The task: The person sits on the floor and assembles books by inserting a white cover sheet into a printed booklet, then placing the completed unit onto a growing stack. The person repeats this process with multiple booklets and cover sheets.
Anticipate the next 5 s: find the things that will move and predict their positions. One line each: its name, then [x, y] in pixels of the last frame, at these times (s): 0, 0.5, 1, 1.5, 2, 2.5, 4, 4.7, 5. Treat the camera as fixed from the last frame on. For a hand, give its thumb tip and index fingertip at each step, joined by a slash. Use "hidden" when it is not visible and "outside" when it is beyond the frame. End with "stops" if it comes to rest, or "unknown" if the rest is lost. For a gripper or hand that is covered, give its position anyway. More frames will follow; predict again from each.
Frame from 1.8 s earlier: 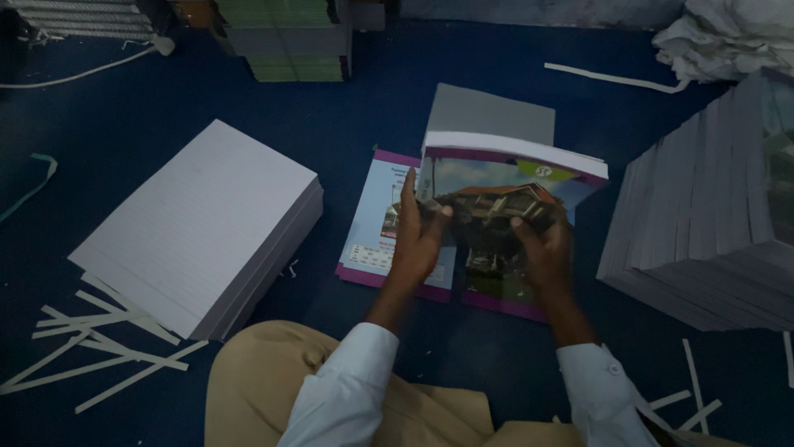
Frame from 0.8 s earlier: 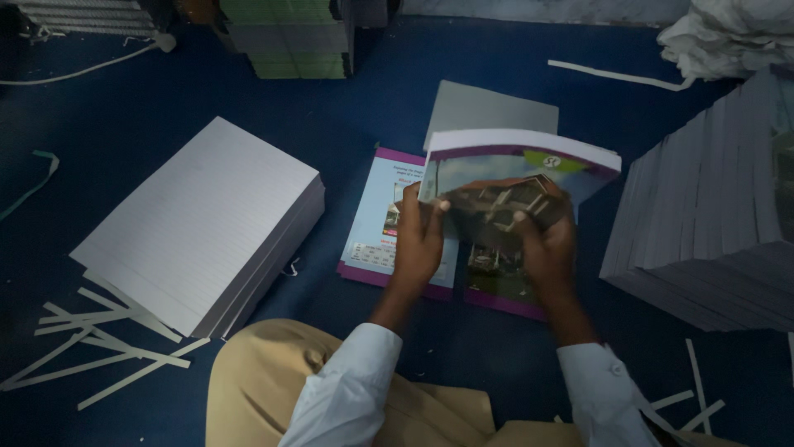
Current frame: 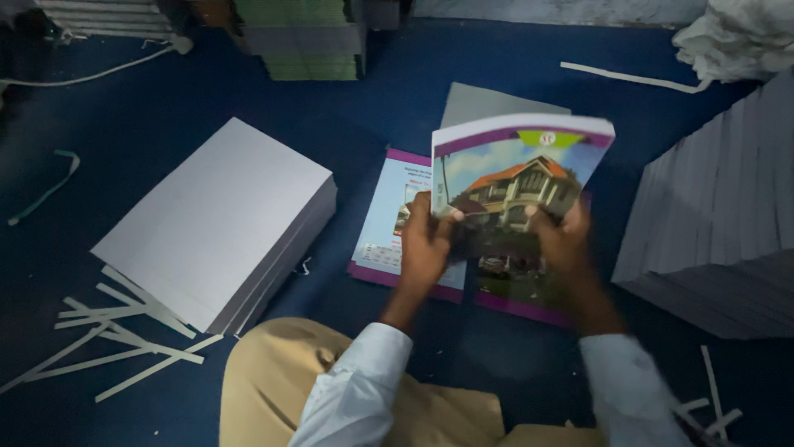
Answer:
booklet with house picture cover: [515, 186] [485, 221] [467, 237] [469, 233] [468, 234] [465, 232] [492, 225] [498, 204] [499, 207]
left hand: [456, 214]/[444, 195] [471, 253]/[452, 238] [463, 264]/[446, 254] [461, 256]/[445, 251] [458, 257]/[444, 252] [453, 256]/[440, 250] [420, 205]/[420, 206] [420, 207]/[406, 175] [417, 206]/[411, 186]
right hand: [529, 209]/[547, 182] [507, 198]/[500, 174] [484, 214]/[486, 172] [537, 233]/[545, 231] [519, 248]/[516, 247] [521, 242]/[515, 242] [540, 245]/[536, 230] [548, 227]/[560, 208] [558, 226]/[564, 213]

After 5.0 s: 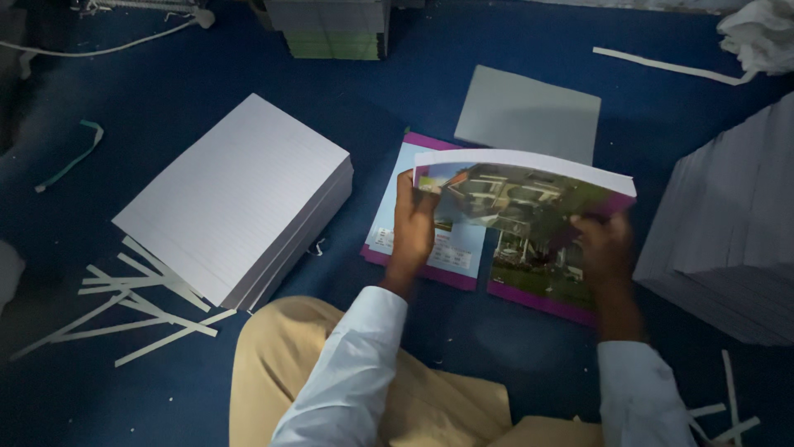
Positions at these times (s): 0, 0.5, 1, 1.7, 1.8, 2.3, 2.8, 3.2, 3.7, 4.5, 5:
left hand: [435, 191]/[429, 172] [439, 191]/[422, 165] [441, 191]/[428, 170] [443, 193]/[430, 175] [444, 190]/[433, 174] [447, 191]/[431, 172] stops
right hand: [578, 220]/[585, 206] [574, 218]/[585, 198] [568, 216]/[580, 201] [579, 215]/[593, 206] [580, 216]/[594, 202] [573, 210]/[587, 198] [573, 207]/[585, 195] [573, 209]/[586, 198] [602, 196]/[635, 159] [511, 203]/[529, 159] [517, 186]/[512, 174]

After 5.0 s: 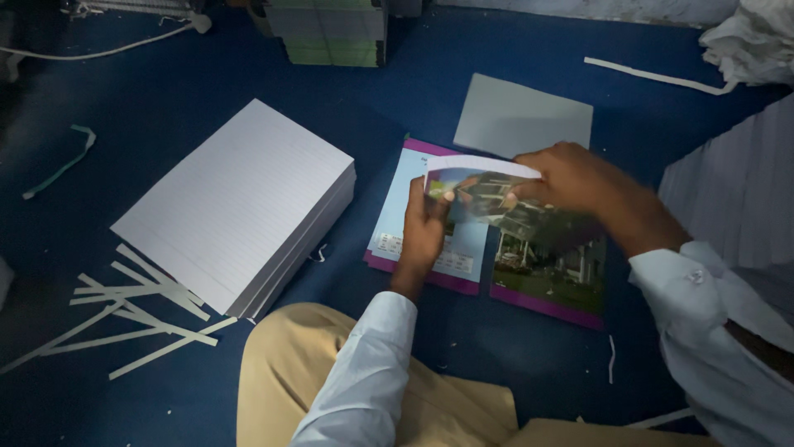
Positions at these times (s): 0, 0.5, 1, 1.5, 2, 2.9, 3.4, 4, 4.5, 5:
booklet with house picture cover: [516, 199] [524, 172] [537, 204] [622, 166] outside outside outside outside outside outside
left hand: [450, 193]/[438, 176] [455, 184]/[447, 176] [477, 217]/[480, 198] [537, 176]/[540, 147] outside/[790, 89] [792, 158]/[767, 161] outside/[770, 160] outside/[772, 159] outside/[762, 156] outside/[766, 155]
right hand: [515, 191]/[510, 179] [546, 166]/[548, 150] [571, 199]/[558, 201] [659, 158]/[640, 174] outside outside outside outside outside outside

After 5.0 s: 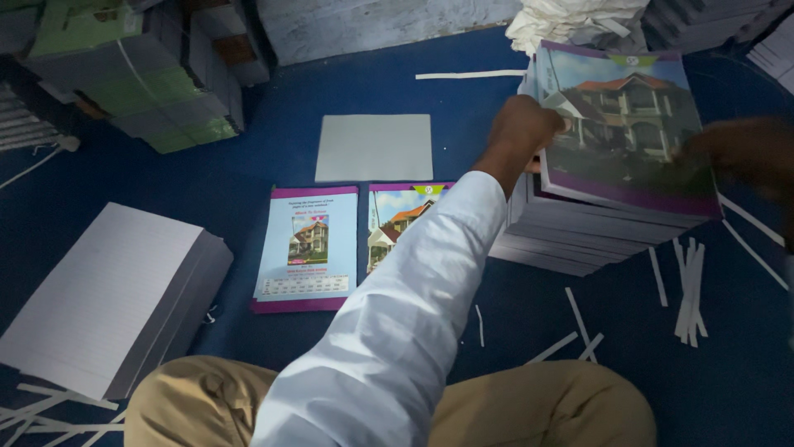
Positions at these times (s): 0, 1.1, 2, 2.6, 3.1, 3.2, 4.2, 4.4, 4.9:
left hand: [567, 123]/[553, 122] [555, 132]/[533, 132] [421, 122]/[436, 140] [339, 210]/[347, 216] [345, 264]/[343, 258] [349, 267]/[347, 260] [189, 254]/[181, 253] [188, 282]/[172, 267] [178, 303]/[163, 286]
right hand: [673, 148]/[683, 152] [671, 156]/[719, 119] [640, 99]/[661, 82] [440, 200]/[440, 182] [428, 264]/[423, 251] [428, 265]/[425, 256] [425, 283]/[419, 276] [427, 280]/[427, 273] [424, 282]/[423, 268]

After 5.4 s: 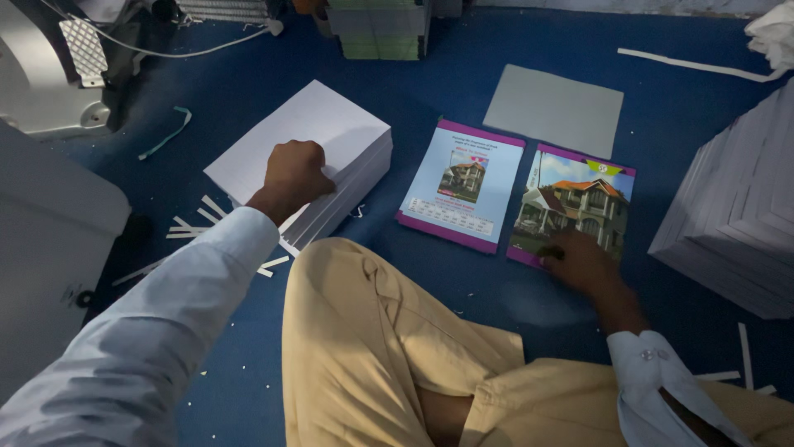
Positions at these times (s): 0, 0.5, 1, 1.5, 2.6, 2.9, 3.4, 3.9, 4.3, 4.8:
bundle of white lined sheets: [299, 158] [298, 157] [295, 150] [294, 147] [293, 144] [318, 130] [417, 86] [552, 105] [552, 165] [533, 194]
left hand: [331, 191]/[321, 171] [330, 189]/[321, 170] [333, 190]/[318, 178] [338, 190]/[322, 180] [335, 171]/[312, 146] [266, 127]/[259, 121] [310, 115]/[299, 115] [427, 183]/[476, 178] [522, 212]/[524, 208] [498, 224]/[504, 233]
right hand: [543, 261]/[544, 254] [543, 261]/[545, 252] [530, 225]/[534, 219] [377, 160]/[380, 168] [351, 174]/[351, 169] [359, 159]/[357, 154] [462, 130]/[460, 119] [564, 155]/[559, 148] [544, 210]/[549, 201] [520, 232]/[529, 225]

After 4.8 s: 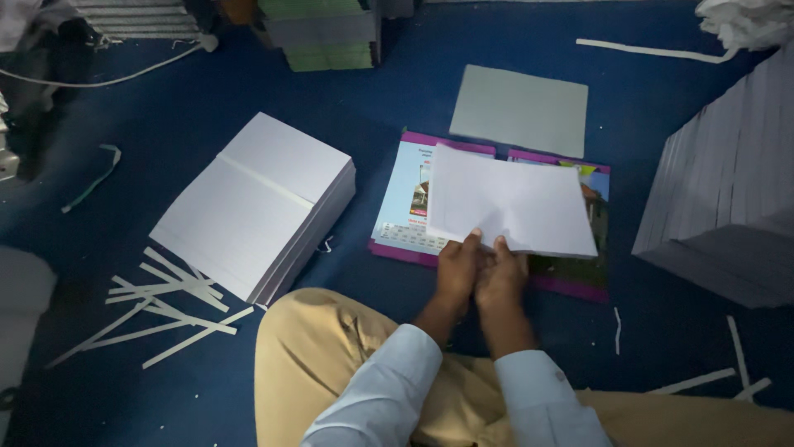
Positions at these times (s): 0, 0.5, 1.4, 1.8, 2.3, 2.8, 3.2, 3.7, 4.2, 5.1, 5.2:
bundle of white lined sheets: [510, 204] [498, 208] [489, 208] [481, 210] [489, 187] [493, 184] [504, 188] [495, 196] [484, 194] [467, 196] [464, 196]
left hand: [476, 234]/[483, 242] [463, 235]/[471, 234] [445, 231]/[454, 236] [435, 226]/[448, 234] [452, 207]/[463, 206] [470, 204]/[472, 200] [436, 204]/[444, 219] [472, 210]/[478, 215] [468, 212]/[473, 213] [443, 213]/[441, 209] [441, 215]/[434, 209]
right hand: [499, 238]/[506, 228] [539, 239]/[519, 238] [554, 233]/[549, 228] [541, 244]/[533, 232] [531, 238]/[532, 223] [506, 245]/[518, 228] [513, 244]/[523, 229] [500, 247]/[509, 233] [485, 243]/[485, 234] [564, 255]/[575, 263] [563, 258]/[579, 267]

